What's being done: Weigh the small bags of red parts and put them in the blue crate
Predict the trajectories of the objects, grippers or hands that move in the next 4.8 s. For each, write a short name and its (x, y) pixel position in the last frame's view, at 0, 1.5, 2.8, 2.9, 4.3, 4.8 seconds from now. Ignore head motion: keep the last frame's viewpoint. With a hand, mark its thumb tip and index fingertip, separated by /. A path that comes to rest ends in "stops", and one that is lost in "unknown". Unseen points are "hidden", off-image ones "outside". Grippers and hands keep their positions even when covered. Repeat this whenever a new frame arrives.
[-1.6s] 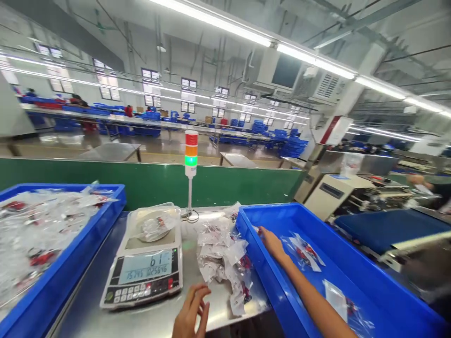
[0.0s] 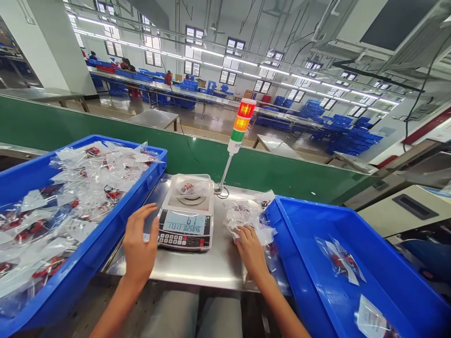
small clear bag of red parts: (190, 189) (190, 189) (190, 189) (190, 189) hidden (138, 221)
small clear bag of red parts: hidden (189, 191) (159, 179) (170, 202) (227, 240) (227, 240)
small clear bag of red parts: hidden hidden (189, 185) (189, 185) (189, 185) (211, 171)
left hand: (156, 217)/(158, 209) (167, 181)/(162, 168) (148, 170)/(152, 173) (161, 190)/(165, 197) (159, 216)/(157, 212) (126, 230)/(131, 219)
right hand: (241, 240)/(232, 233) (235, 228)/(231, 217) (218, 180)/(214, 180) (209, 193)/(202, 194) (205, 211)/(204, 196) (226, 163)/(223, 169)

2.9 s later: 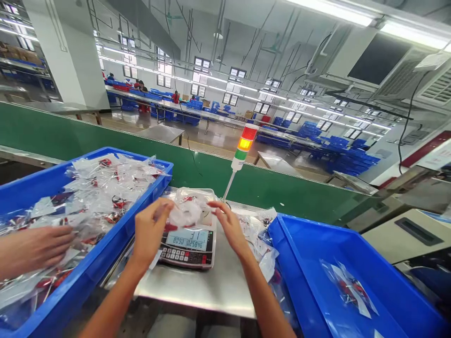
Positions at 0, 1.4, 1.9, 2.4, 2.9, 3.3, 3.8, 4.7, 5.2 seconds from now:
small clear bag of red parts: (153, 260) hidden (143, 233) (198, 204) stops
small clear bag of red parts: (180, 215) (231, 258) stops
small clear bag of red parts: (195, 198) (195, 198) (220, 187) (232, 242) (210, 257) (209, 260) (227, 271) (215, 298) (210, 309)
left hand: (172, 203)/(174, 209) (166, 228)/(164, 224) (134, 241)/(138, 231) (210, 225)/(209, 216) (198, 240)/(196, 248) (200, 243)/(198, 251) (213, 274)/(209, 264) (199, 267)/(197, 279) (190, 264)/(189, 277)
right hand: (215, 208)/(208, 208) (210, 225)/(209, 210) (231, 179)/(228, 185) (244, 227)/(244, 234) (218, 260)/(215, 273) (218, 269)/(217, 272) (244, 271)/(234, 261) (236, 289)/(229, 294) (235, 299)/(225, 302)

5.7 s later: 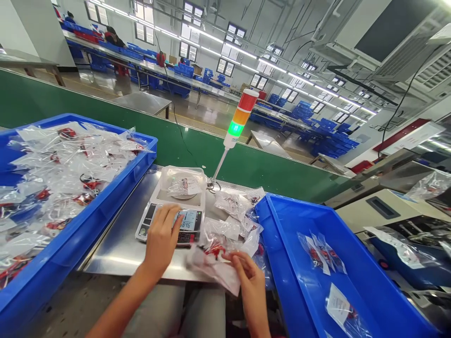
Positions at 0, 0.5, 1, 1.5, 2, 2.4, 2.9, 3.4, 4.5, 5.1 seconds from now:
small clear bag of red parts: (185, 186) (134, 154) (104, 235) (116, 242) (106, 246) stops
small clear bag of red parts: (218, 234) (218, 234) (218, 234) (218, 234) (231, 208) (182, 187) (180, 185) (180, 185) (186, 183) hidden
small clear bag of red parts: (215, 264) (198, 171) (182, 188) (182, 188) (189, 184) (96, 154) hidden hidden hidden hidden
small clear bag of red parts: hidden hidden hidden hidden hidden hidden (231, 203) (233, 202) (226, 198) (179, 183)
left hand: (183, 217)/(186, 213) (125, 158)/(124, 162) (94, 250)/(94, 238) (131, 241)/(132, 232) (186, 175)/(190, 176) (63, 157)/(75, 155) (116, 181)/(109, 165) (158, 195)/(162, 187) (184, 181)/(189, 183) (68, 157)/(38, 137)
right hand: (232, 256)/(227, 257) (212, 180)/(203, 179) (225, 221)/(223, 215) (222, 224)/(220, 224) (241, 197)/(237, 199) (201, 183)/(195, 184) (232, 218)/(238, 204) (245, 212)/(243, 214) (231, 203)/(228, 201) (220, 184)/(217, 181)

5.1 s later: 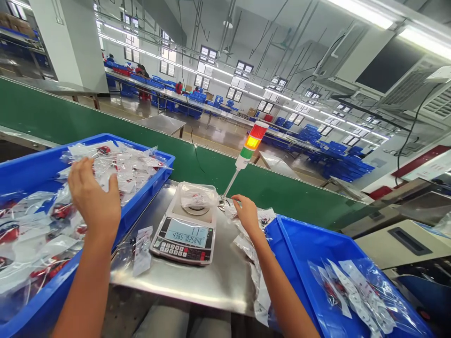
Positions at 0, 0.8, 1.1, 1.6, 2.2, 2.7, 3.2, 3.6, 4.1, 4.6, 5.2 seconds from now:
small clear bag of red parts: (196, 198) (196, 198) (200, 198) (211, 197) (233, 266) (232, 264) (139, 194) hidden hidden hidden hidden
small clear bag of red parts: hidden (245, 214) (249, 207) (252, 211) (200, 202) (200, 202) (200, 202) (200, 202) (199, 199) (141, 164) (221, 271)
small clear bag of red parts: hidden hidden hidden hidden hidden hidden (249, 235) (251, 234) (248, 221) (209, 188) (194, 202)
left hand: (117, 171)/(99, 155) (182, 204)/(186, 199) (198, 198)/(201, 195) (206, 199)/(207, 202) (227, 272)/(232, 265) (228, 271)/(236, 269) (132, 199)/(129, 194) (182, 196)/(185, 189) (201, 195)/(203, 198) (134, 157)/(132, 158) (211, 250)/(211, 255)
right hand: (232, 202)/(229, 199) (244, 209)/(240, 210) (254, 202)/(249, 204) (259, 208)/(257, 208) (214, 202)/(205, 196) (250, 224)/(245, 222) (246, 253)/(243, 235) (257, 236)/(256, 241) (258, 215)/(254, 220) (224, 187)/(217, 186) (235, 236)/(230, 226)

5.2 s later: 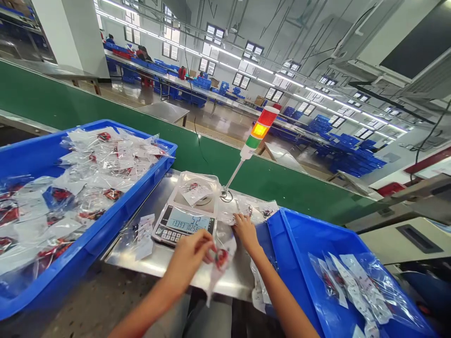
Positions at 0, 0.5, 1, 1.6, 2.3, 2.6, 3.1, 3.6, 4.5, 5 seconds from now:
small clear bag of red parts: (141, 236) (141, 236) (141, 236) (141, 236) (141, 236) (141, 236) (141, 236) (141, 236) (145, 234) (170, 237)
small clear bag of red parts: (195, 192) (195, 192) (196, 180) hidden hidden hidden hidden hidden hidden hidden
small clear bag of red parts: (231, 214) (250, 208) (245, 193) (200, 192) (200, 192) (202, 191) (204, 177) hidden hidden hidden
small clear bag of red parts: hidden hidden hidden (259, 211) (248, 214) (254, 221) (236, 183) (199, 193) (201, 190) (196, 187)
left hand: (212, 239)/(211, 245) (212, 251)/(215, 251) (185, 168)/(188, 169) (166, 191)/(167, 185) (178, 204)/(182, 202) (200, 191)/(204, 190) (200, 170)/(201, 172) (144, 205)/(142, 200) (146, 242)/(147, 229) (142, 237)/(144, 223)
right hand: (236, 226)/(231, 217) (251, 215)/(251, 210) (245, 206)/(244, 200) (225, 197)/(222, 184) (252, 225)/(247, 224) (264, 223)/(259, 221) (259, 183)/(258, 186) (250, 216)/(244, 213) (221, 203)/(218, 197) (260, 220)/(257, 213)

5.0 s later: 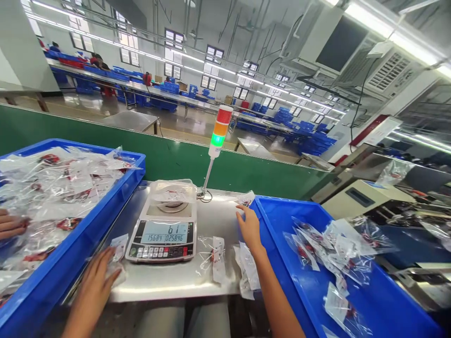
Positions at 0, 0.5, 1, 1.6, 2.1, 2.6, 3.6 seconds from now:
small clear bag of red parts: (171, 195) (171, 195) (174, 194) (75, 172) hidden hidden hidden
small clear bag of red parts: (250, 263) (250, 263) (258, 243) (174, 196) (171, 196) (176, 197) hidden
small clear bag of red parts: (243, 279) (243, 279) (243, 279) (243, 279) (243, 279) (251, 244) (173, 197)
right hand: (237, 213)/(235, 207) (238, 252)/(238, 237) (254, 243)/(254, 231) (191, 198)/(177, 188) (242, 271)/(244, 253) (247, 254)/(254, 246) (208, 259)/(211, 242)

